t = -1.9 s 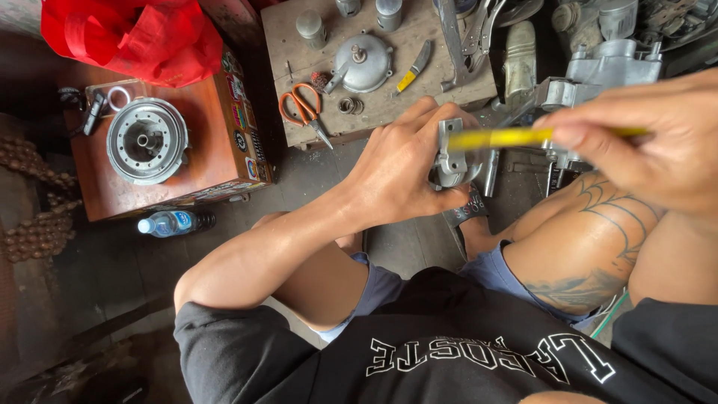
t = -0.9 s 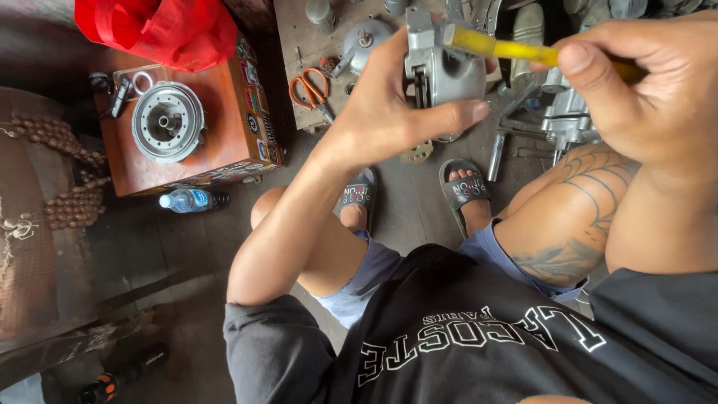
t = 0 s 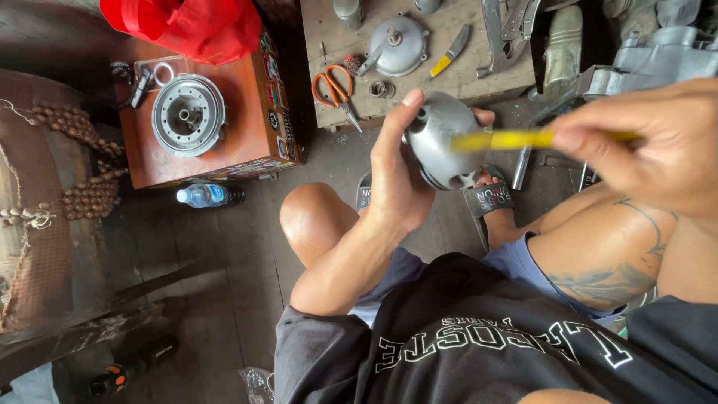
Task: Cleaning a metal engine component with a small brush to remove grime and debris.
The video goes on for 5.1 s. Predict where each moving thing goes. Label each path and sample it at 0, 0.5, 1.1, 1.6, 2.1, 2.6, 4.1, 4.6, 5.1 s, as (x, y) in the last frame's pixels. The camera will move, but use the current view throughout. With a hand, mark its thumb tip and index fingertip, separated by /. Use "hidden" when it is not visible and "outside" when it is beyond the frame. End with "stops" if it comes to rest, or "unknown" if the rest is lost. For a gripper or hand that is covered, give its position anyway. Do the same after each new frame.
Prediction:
silver domed metal engine component: (445, 138) (447, 146) (453, 157) (454, 147) (454, 134) (450, 134) (453, 120) (470, 111) (468, 130)
small yellow brush: (544, 139) (527, 170) (540, 143) (547, 140) (546, 134) (550, 130) (538, 131) (570, 121) (572, 129)
left hand: (418, 91)/(464, 117) (429, 110)/(446, 131) (440, 115)/(456, 126) (442, 102)/(459, 121) (438, 85)/(465, 107) (431, 86)/(443, 107) (414, 70)/(464, 89) (436, 84)/(479, 63) (425, 81)/(481, 86)
right hand: (552, 129)/(547, 128) (543, 173)/(539, 161) (561, 141)/(559, 132) (564, 135)/(564, 127) (560, 126)/(559, 126) (562, 125)/(561, 117) (555, 131)/(553, 128) (586, 116)/(573, 132) (579, 129)/(567, 131)

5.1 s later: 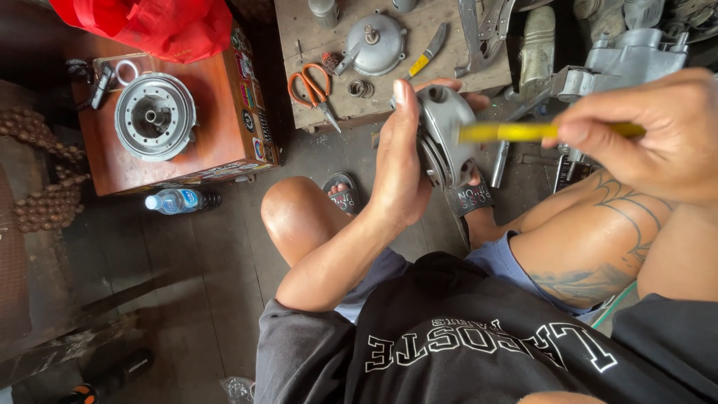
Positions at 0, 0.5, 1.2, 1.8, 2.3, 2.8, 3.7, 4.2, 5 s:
silver domed metal engine component: (447, 135) (451, 147) (435, 151) (407, 124) (405, 121) (417, 105) (418, 105) (422, 107) (392, 100)
small yellow brush: (550, 132) (546, 131) (530, 138) (520, 143) (529, 135) (540, 127) (504, 147) (482, 128) (484, 138)
left hand: (401, 85)/(458, 89) (422, 82)/(479, 110) (401, 89)/(473, 114) (376, 86)/(412, 84) (371, 90)/(403, 80) (385, 86)/(394, 53) (362, 103)/(379, 62) (367, 114)/(380, 67) (341, 121)/(348, 70)
right hand: (556, 132)/(545, 134) (553, 125)/(544, 130) (540, 131)/(545, 132) (531, 137)/(533, 138) (539, 130)/(544, 132) (549, 119)/(551, 121) (532, 148)/(525, 154) (516, 147)/(526, 147) (521, 157)/(530, 158)

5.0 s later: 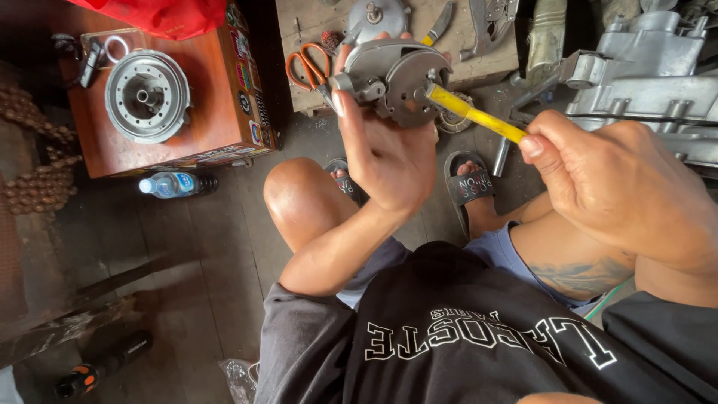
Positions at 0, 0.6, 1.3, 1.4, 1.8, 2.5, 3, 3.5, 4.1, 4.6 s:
silver domed metal engine component: (401, 81) (402, 79) (430, 92) (422, 89) (426, 89) (441, 97) (443, 95) (447, 82) (439, 74) (456, 86)
small yellow brush: (496, 125) (503, 123) (562, 114) (558, 129) (550, 119) (543, 124) (557, 128) (540, 118) (516, 159) (505, 155)
left hand: (347, 102)/(354, 48) (339, 88)/(356, 37) (378, 81)/(406, 39) (374, 81)/(396, 41) (373, 84)/(394, 42) (394, 84)/(420, 48) (397, 84)/(419, 45) (412, 51)/(422, 31) (388, 66)/(403, 34) (397, 79)/(420, 50)
right hand: (535, 146)/(544, 147) (544, 143)/(554, 149) (586, 120)/(580, 142) (581, 134)/(573, 152) (570, 119)/(569, 133) (563, 125)/(565, 130) (578, 131)/(575, 133) (561, 142)/(540, 156) (529, 169)/(520, 192) (516, 168)/(509, 193)

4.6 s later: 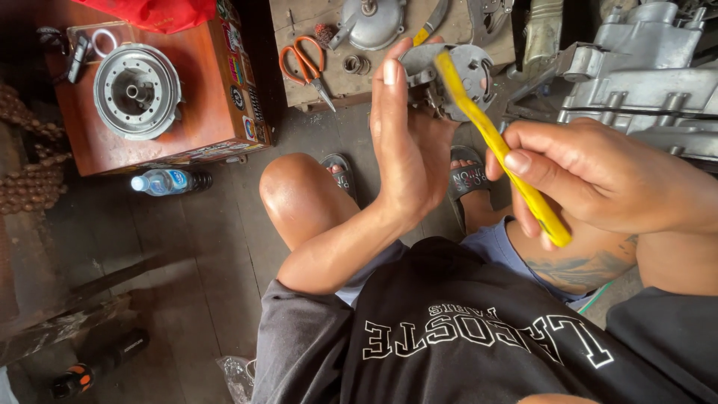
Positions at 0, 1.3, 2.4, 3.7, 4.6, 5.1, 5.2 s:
silver domed metal engine component: (449, 79) (455, 81) (456, 50) (448, 47) (443, 64) (437, 65) (438, 67)
small yellow brush: (499, 149) (575, 109) (511, 117) (513, 134) (546, 98) (587, 93) (577, 104)
left hand: (388, 71)/(412, 41) (448, 71)/(453, 48) (389, 61)/(454, 31) (398, 76)/(398, 45) (363, 50)/(405, 14) (347, 45)/(421, 26) (352, 47)/(422, 31)
right hand: (510, 162)/(504, 188) (585, 107)/(568, 94) (537, 142)/(522, 103) (542, 153)/(520, 116) (575, 123)/(564, 87) (610, 122)/(594, 84) (599, 123)/(584, 91)

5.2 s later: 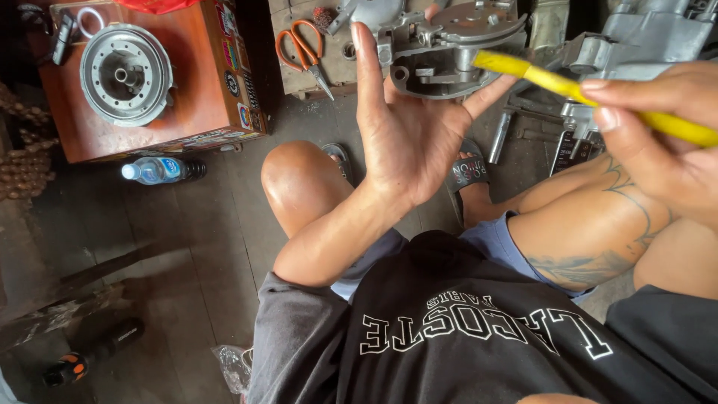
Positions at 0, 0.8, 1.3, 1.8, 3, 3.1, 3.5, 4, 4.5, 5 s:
silver domed metal engine component: (451, 54) (453, 58) (458, 59) (457, 67) (442, 79) (441, 81) (437, 85) stops
small yellow brush: (592, 97) (606, 99) (605, 105) (595, 111) (530, 139) (559, 126) (524, 138) (551, 129) (539, 130) (524, 135)
left hand: (359, 30)/(436, 13) (366, 32)/(444, 21) (371, 35)/(443, 18) (380, 34)/(448, 24) (373, 40)/(435, 41) (374, 42)/(436, 42) (374, 45)/(429, 51) (373, 50)/(427, 50) (372, 47)/(429, 56) (375, 51)/(428, 57)
right hand: (616, 117)/(600, 83) (613, 124)/(603, 98) (610, 128)/(597, 103) (608, 128)/(598, 103) (562, 137)/(554, 130) (566, 133)/(556, 125) (548, 148)/(541, 137) (557, 137)/(548, 129) (550, 145)/(540, 136) (543, 153)/(534, 142)

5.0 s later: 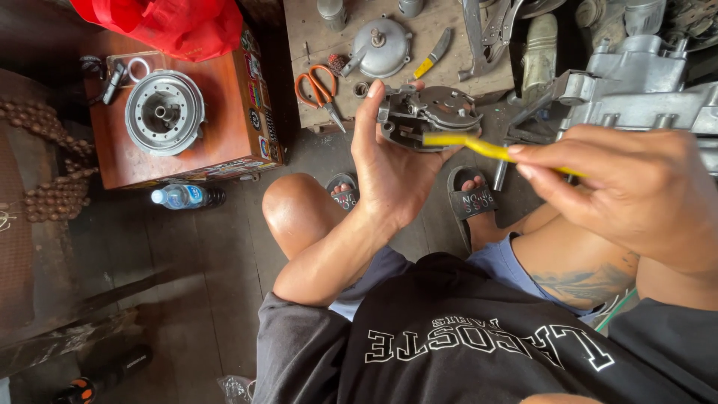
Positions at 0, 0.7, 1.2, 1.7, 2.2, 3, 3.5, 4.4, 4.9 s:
silver domed metal engine component: (431, 117) (428, 116) (431, 114) (427, 113) (427, 112) (431, 112) (440, 117) (433, 112) (419, 100)
small yellow brush: (506, 154) (512, 149) (514, 151) (516, 151) (527, 152) (535, 150) (526, 153) (522, 147) (516, 146)
left hand: (379, 88)/(422, 92) (377, 86)/(423, 93) (381, 86)/(421, 92) (377, 88)/(420, 88) (376, 95)/(419, 85) (380, 97)/(426, 88) (391, 89)/(436, 90) (379, 98)/(418, 86) (352, 94)/(399, 75)
right hand: (523, 168)/(515, 158) (528, 162)/(521, 157) (528, 164)/(521, 157) (531, 160)/(524, 154) (538, 163)/(531, 154) (542, 157)/(537, 151) (541, 156)/(535, 151) (534, 155)/(524, 151) (537, 156)/(526, 148)

